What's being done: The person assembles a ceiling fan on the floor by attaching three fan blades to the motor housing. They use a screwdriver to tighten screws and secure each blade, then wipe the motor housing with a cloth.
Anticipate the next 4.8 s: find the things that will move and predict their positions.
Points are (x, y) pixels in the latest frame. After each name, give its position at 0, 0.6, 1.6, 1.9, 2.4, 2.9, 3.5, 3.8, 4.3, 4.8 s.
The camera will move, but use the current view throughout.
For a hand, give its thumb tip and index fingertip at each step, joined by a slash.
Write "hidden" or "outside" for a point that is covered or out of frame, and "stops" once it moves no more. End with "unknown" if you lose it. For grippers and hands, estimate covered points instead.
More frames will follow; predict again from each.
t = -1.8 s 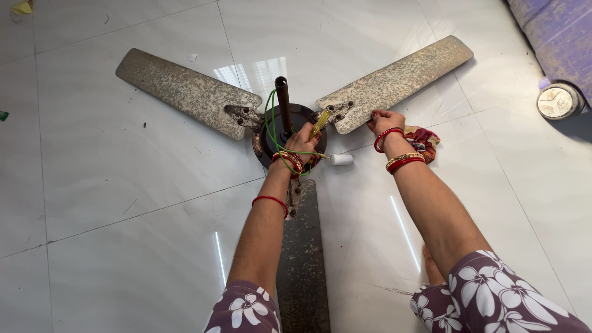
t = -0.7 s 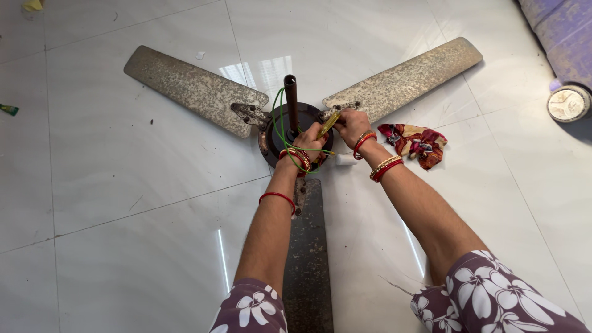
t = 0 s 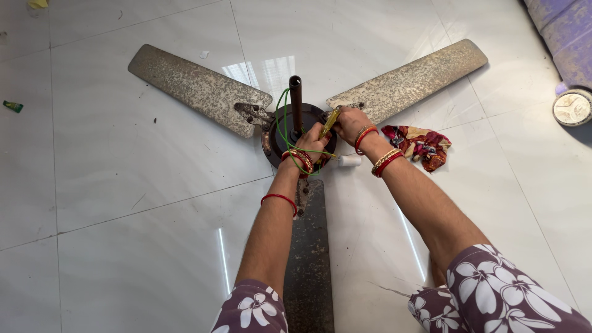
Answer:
yellow screwdriver: (330, 122) (326, 121) (334, 115) (333, 113) (332, 112) (326, 112) (326, 109) (327, 110) (328, 107) (330, 106)
left hand: (326, 135)/(325, 137) (323, 134)/(325, 135) (314, 138)/(316, 107) (315, 139)/(317, 108) (316, 140)/(318, 109) (325, 116)/(313, 96) (325, 115)/(320, 92) stops
right hand: (334, 126)/(337, 123) (331, 131)/(336, 121) (334, 104)/(334, 101) (331, 104)/(333, 101) (333, 104)/(328, 90) (327, 104)/(319, 86) (325, 109)/(326, 105) (327, 110)/(322, 105) (327, 111)/(324, 100) (325, 111)/(326, 95)

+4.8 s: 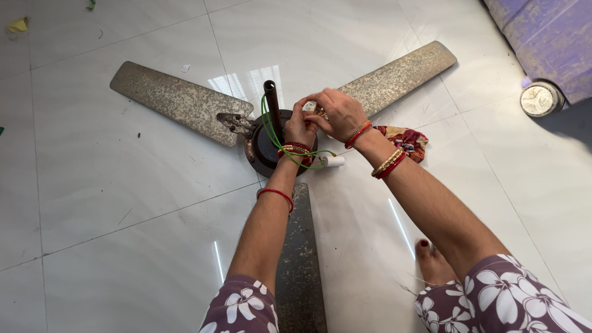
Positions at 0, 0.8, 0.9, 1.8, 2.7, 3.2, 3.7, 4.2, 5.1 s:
left hand: (313, 122)/(305, 99) (315, 121)/(306, 98) (314, 123)/(306, 98) (315, 123)/(305, 98) (312, 124)/(305, 100) (310, 126)/(304, 102) (304, 139)/(294, 108) stops
right hand: (311, 117)/(311, 101) (314, 116)/(309, 103) (311, 115)/(311, 104) (311, 117)/(309, 103) (314, 119)/(309, 108) (309, 118)/(312, 109) (318, 101)/(314, 83) (314, 98)/(317, 80) (312, 102)/(301, 84)

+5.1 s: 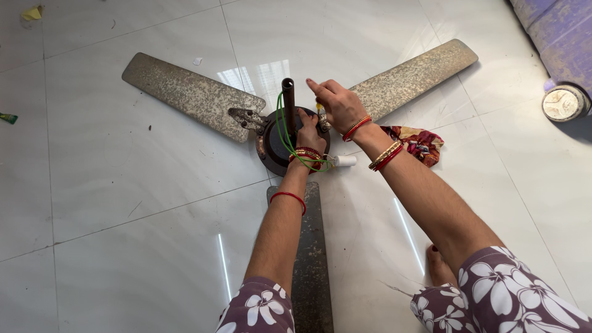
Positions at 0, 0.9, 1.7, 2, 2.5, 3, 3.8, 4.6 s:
right hand: (319, 100)/(309, 80) (311, 97)/(305, 85) (315, 98)/(303, 84) (314, 100)/(300, 89) (313, 103)/(312, 92) (316, 100)/(310, 85) (318, 101)/(307, 87) (317, 105)/(309, 91)

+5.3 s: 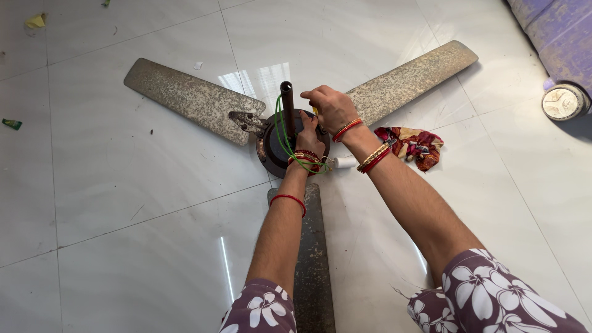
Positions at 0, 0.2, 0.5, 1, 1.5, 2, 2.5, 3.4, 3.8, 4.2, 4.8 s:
yellow screwdriver: (315, 111) (317, 113) (326, 115) (323, 119) (324, 118) (323, 119) (320, 123) (361, 169) (359, 184) stops
left hand: (314, 139)/(300, 110) (312, 139)/(298, 109) (308, 137)/(292, 108) (308, 138)/(293, 108) (309, 139)/(293, 108) (309, 139)/(293, 108) (309, 139)/(293, 108) (291, 163)/(299, 138) (272, 199)/(270, 198) (276, 206)/(273, 203) (312, 232)/(270, 198)
right hand: (313, 104)/(304, 95) (319, 103)/(310, 92) (329, 108)/(320, 96) (326, 109)/(320, 96) (326, 108)/(324, 96) (322, 110)/(322, 99) (320, 113)/(313, 103) (353, 133)/(358, 122) (330, 198)/(344, 201) (322, 206)/(328, 213) (308, 207)/(314, 212)

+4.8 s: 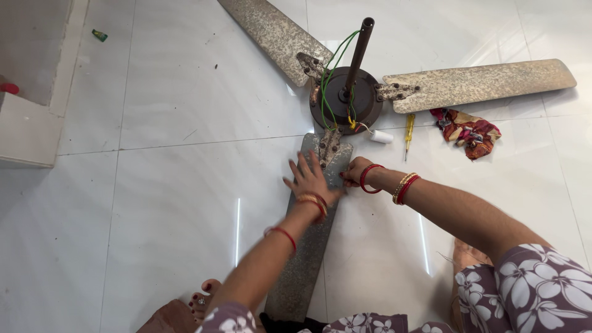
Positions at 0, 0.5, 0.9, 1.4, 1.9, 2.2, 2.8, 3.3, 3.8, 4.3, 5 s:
three-blade ceiling fan: (346, 98) (343, 93) (337, 89) (346, 86) stops
red patterned cloth: (468, 131) (468, 131) (468, 131) (457, 110) (372, 67) (375, 66) (384, 64) (374, 66) (334, 85) (344, 94) (350, 95)
white cylindrical capacitor: (381, 137) (381, 137) hidden hidden hidden hidden hidden (311, 145) (313, 109) (314, 112) (323, 107)
left hand: (342, 194)/(309, 153) (287, 183)/(292, 142) (289, 168)/(292, 135) (357, 155)/(365, 127) (377, 96)/(374, 95) (364, 109)/(359, 102) (341, 129)/(332, 107) (321, 123)/(323, 124) (310, 96)/(317, 78) (315, 95)/(316, 85) (318, 102)/(318, 96)
right hand: (342, 174)/(346, 181) (308, 155)/(311, 161) (352, 112)/(349, 108) (444, 113)/(460, 124) (395, 67)/(385, 60) (396, 69)/(381, 60) (367, 93)/(367, 72) (368, 111)/(354, 94) (320, 113)/(319, 110) (337, 140)/(332, 119) (347, 133)/(335, 121)

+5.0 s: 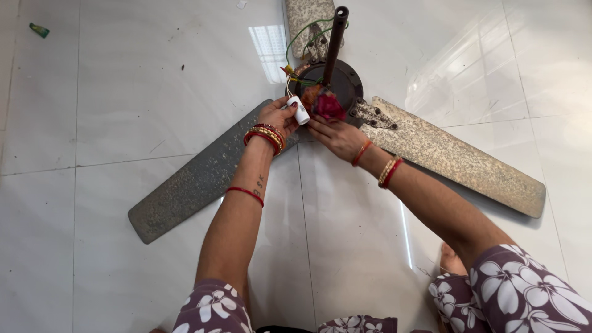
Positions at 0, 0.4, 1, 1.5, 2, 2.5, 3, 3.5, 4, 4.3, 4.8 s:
red patterned cloth: (324, 104) (331, 102) (307, 87) (325, 118) (328, 134) (333, 124) (323, 112) (327, 134) (333, 94) (346, 82) (331, 106)
white cylindrical capacitor: (299, 110) (300, 115) (314, 109) (321, 107) (321, 118) (325, 118) (318, 112) (305, 110) (305, 126) (307, 132) (293, 127)
left hand: (293, 105)/(293, 99) (294, 100)/(295, 101) (308, 107)/(310, 101) (313, 101)/(315, 98) (310, 100)/(319, 94) (313, 103)/(329, 105) (317, 103)/(322, 87) (314, 105)/(315, 93) (307, 119)/(307, 109) (308, 117)/(307, 113) (289, 112)/(295, 105)
right hand: (325, 137)/(312, 126) (340, 133)/(328, 125) (324, 109)/(316, 87) (332, 118)/(327, 103) (336, 125)/(333, 121) (327, 118)/(334, 115) (326, 121)/(322, 100) (331, 128)/(328, 122) (348, 86)/(339, 64) (344, 61)/(343, 56) (325, 128)/(319, 113)

